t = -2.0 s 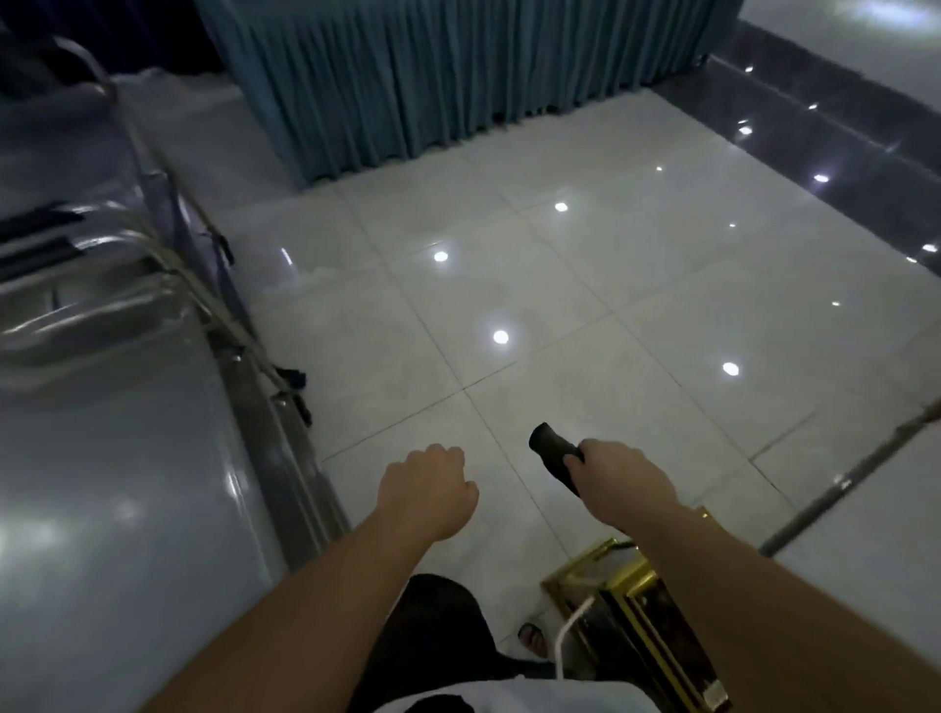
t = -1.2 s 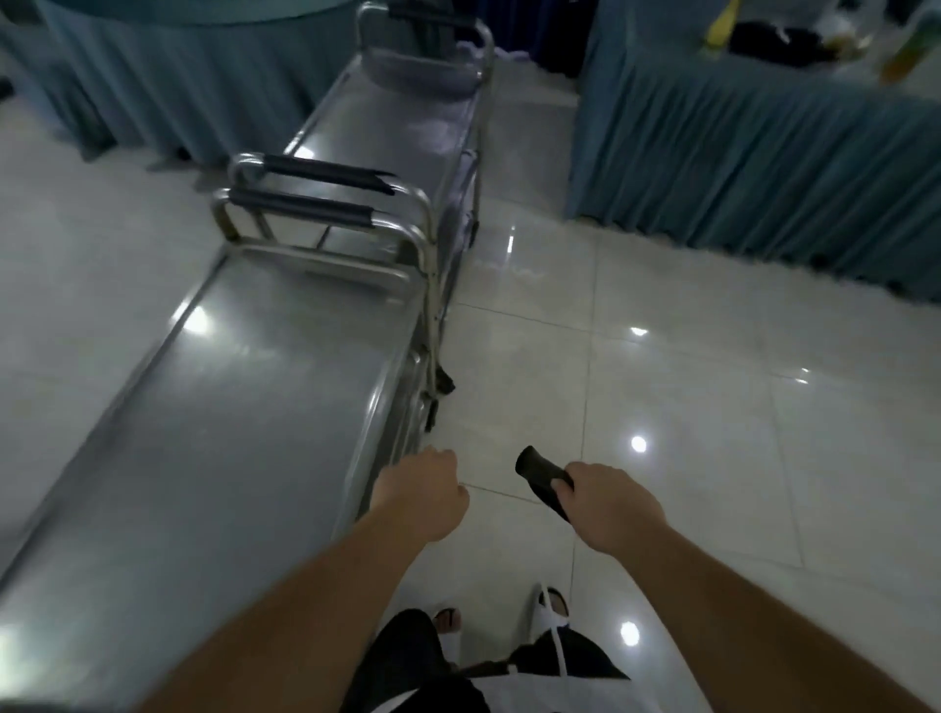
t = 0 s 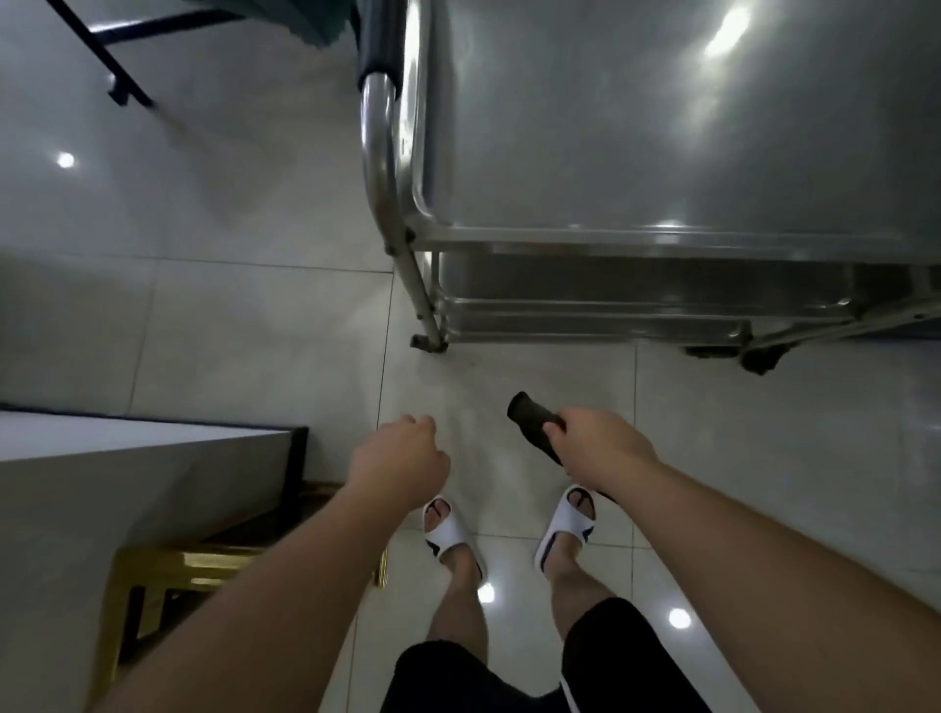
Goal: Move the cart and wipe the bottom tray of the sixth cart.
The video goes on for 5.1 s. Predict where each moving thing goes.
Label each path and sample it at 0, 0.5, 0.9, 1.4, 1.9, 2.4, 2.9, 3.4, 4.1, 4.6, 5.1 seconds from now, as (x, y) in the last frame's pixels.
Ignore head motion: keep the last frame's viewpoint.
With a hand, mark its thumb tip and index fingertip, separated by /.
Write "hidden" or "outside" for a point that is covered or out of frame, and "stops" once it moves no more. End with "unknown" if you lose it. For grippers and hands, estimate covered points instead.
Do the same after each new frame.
dark cleaning cloth: (538, 425) (503, 390) (489, 333) (447, 309) (516, 315) (454, 294) (585, 261) (449, 300) (454, 284) (482, 325) (519, 321)
left hand: (438, 447)/(429, 431) (441, 410)/(433, 397) (445, 345)/(422, 327) (437, 324)/(440, 328) (437, 322)/(437, 326) (437, 321)/(436, 327) (439, 323)/(435, 329) (437, 324)/(437, 331) (440, 328)/(441, 334) (438, 326)/(433, 325) (480, 352)/(480, 343)
right hand: (550, 420)/(561, 442) (511, 385)/(520, 397) (493, 331)/(502, 336) (444, 304)/(442, 297) (518, 326)/(518, 308) (436, 309)/(435, 292) (580, 271)/(594, 260) (441, 317)/(425, 303) (442, 299)/(433, 280) (478, 337)/(472, 319) (510, 330)/(508, 311)

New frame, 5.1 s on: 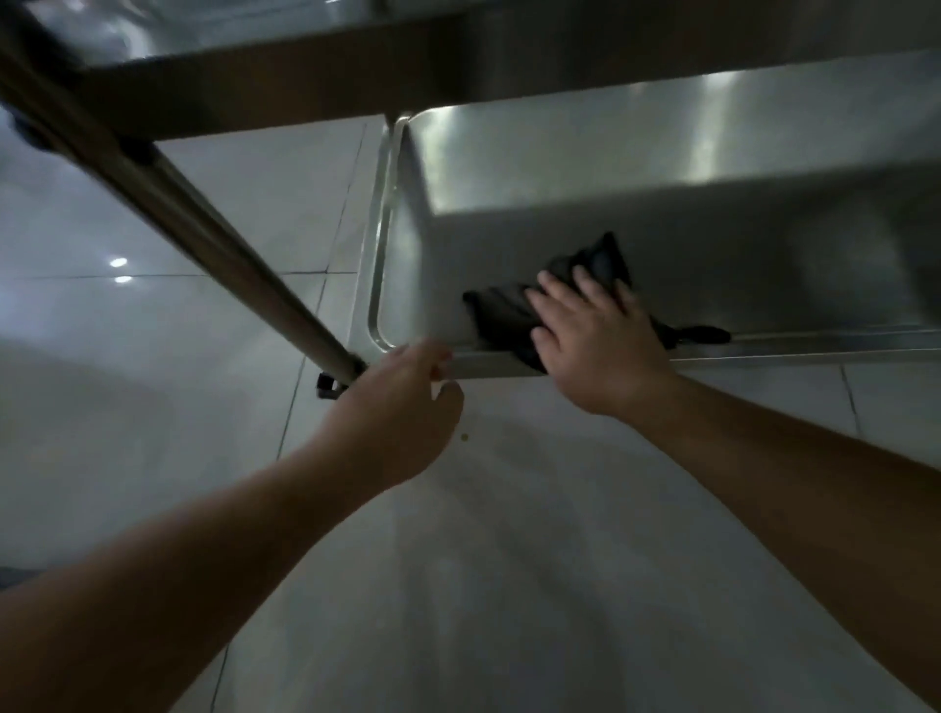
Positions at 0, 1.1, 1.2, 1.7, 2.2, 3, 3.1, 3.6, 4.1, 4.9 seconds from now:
dark cleaning cloth: (562, 304) outside outside (867, 246) (857, 161) outside (813, 290) outside (764, 186) (875, 258)
left hand: (454, 377)/(457, 354) (726, 297)/(680, 253) (724, 300)/(677, 255) (699, 307)/(676, 256) (709, 305)/(676, 255) (713, 304)/(682, 252) (706, 305)/(680, 252) (714, 297)/(682, 248) (579, 290)/(563, 271) (502, 301)/(482, 251)
right hand: (539, 324)/(533, 286) outside outside (859, 263)/(837, 219) (825, 169)/(824, 141) (927, 278)/(916, 253) (795, 309)/(776, 281) outside (753, 185)/(746, 164) (870, 265)/(870, 231)

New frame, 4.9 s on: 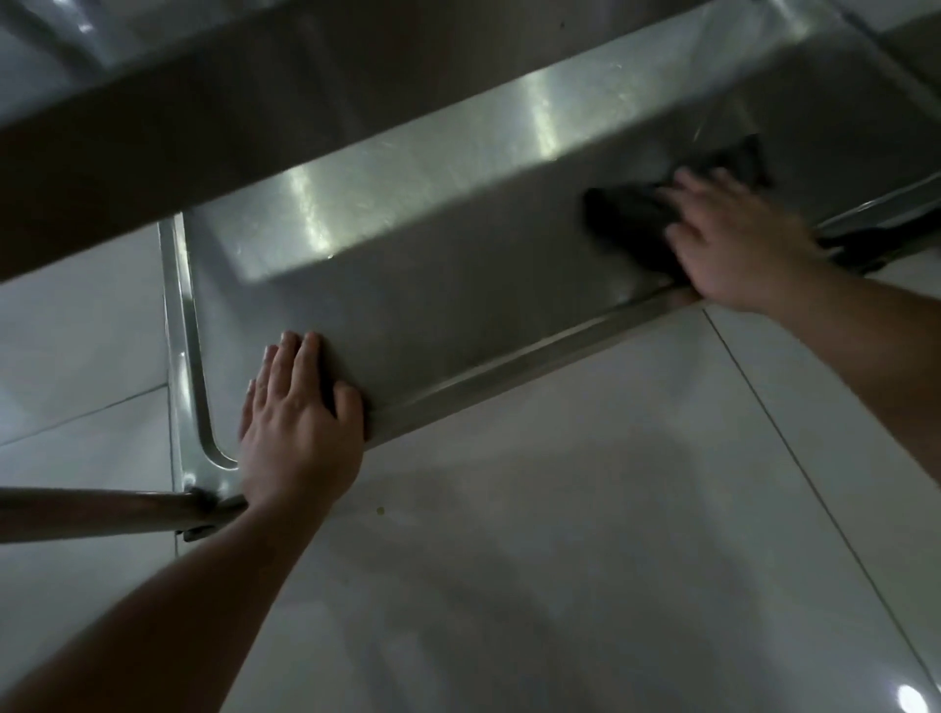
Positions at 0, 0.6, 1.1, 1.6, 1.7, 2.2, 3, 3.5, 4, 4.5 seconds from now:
dark cleaning cloth: (676, 210) (457, 365) (694, 271) (711, 654) outside hidden hidden hidden hidden hidden
left hand: (340, 379)/(302, 328) (340, 374)/(304, 329) (392, 398)/(367, 361) outside/(466, 637) outside unknown
right hand: (673, 221)/(665, 184) (447, 409)/(437, 375) (703, 274)/(717, 270) (718, 629)/(766, 656) outside unknown

